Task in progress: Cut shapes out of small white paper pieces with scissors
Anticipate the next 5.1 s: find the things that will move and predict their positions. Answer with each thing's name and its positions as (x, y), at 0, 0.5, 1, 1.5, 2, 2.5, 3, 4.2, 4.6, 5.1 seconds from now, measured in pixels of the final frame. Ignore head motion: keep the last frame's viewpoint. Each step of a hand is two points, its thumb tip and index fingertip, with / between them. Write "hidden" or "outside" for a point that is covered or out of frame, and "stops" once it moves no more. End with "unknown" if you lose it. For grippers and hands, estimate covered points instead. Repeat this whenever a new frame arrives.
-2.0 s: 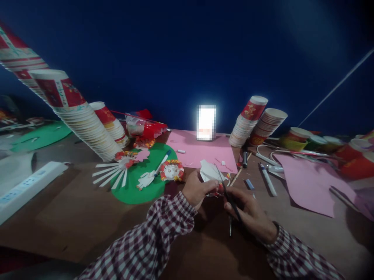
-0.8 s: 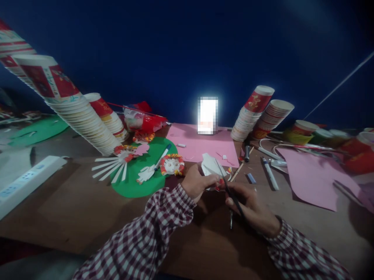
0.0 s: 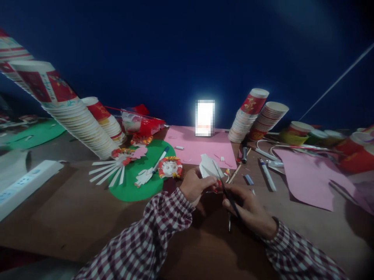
right hand: (223, 200)/(215, 185) (222, 201)/(214, 186) (222, 202)/(214, 186) (222, 203)/(214, 187) (222, 204)/(214, 188) (223, 206)/(214, 190) (222, 202)/(214, 189) (223, 205)/(213, 191) stops

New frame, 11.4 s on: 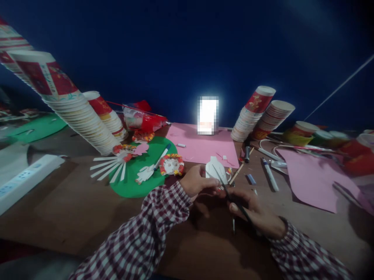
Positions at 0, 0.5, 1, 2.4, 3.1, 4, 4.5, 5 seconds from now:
left hand: (224, 183)/(220, 178) (224, 182)/(220, 178) (224, 181)/(221, 177) (222, 175)/(220, 175) stops

